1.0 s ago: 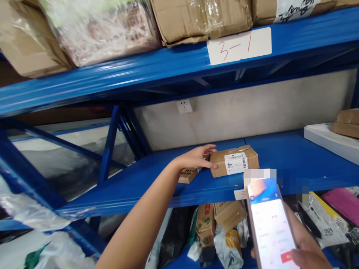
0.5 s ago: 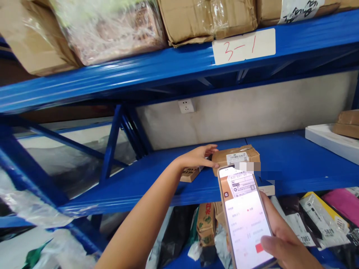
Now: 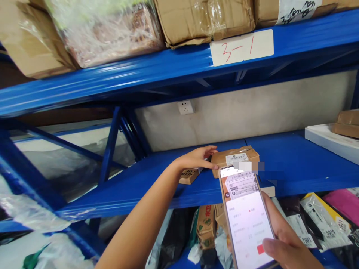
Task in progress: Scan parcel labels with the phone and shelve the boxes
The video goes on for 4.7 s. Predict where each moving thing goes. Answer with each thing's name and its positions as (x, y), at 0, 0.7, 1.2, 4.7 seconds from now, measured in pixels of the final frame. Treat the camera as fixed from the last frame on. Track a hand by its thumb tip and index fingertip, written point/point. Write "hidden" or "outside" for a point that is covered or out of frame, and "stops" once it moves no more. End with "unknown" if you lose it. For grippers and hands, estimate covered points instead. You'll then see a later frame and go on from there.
smartphone: (247, 217) (249, 215) (249, 217) (239, 212)
flat printed cardboard box: (189, 176) (189, 176) (189, 176) (165, 154)
left hand: (218, 168)/(218, 148) (219, 168)/(218, 144) (216, 167)/(216, 147) (165, 138)/(171, 128)
right hand: (265, 242)/(236, 195) (269, 244)/(239, 188) (257, 253)/(241, 191) (240, 234)/(247, 193)

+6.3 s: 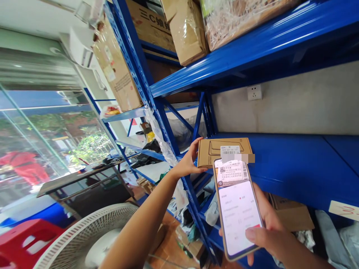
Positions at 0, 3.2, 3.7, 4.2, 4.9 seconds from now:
smartphone: (238, 205) outside outside outside hidden
medium brown cardboard carton: (292, 214) (292, 214) (292, 214) (299, 203) (303, 209)
left hand: (207, 170)/(203, 138) outside unknown
right hand: (243, 238)/(235, 179) outside/(275, 262) outside outside unknown

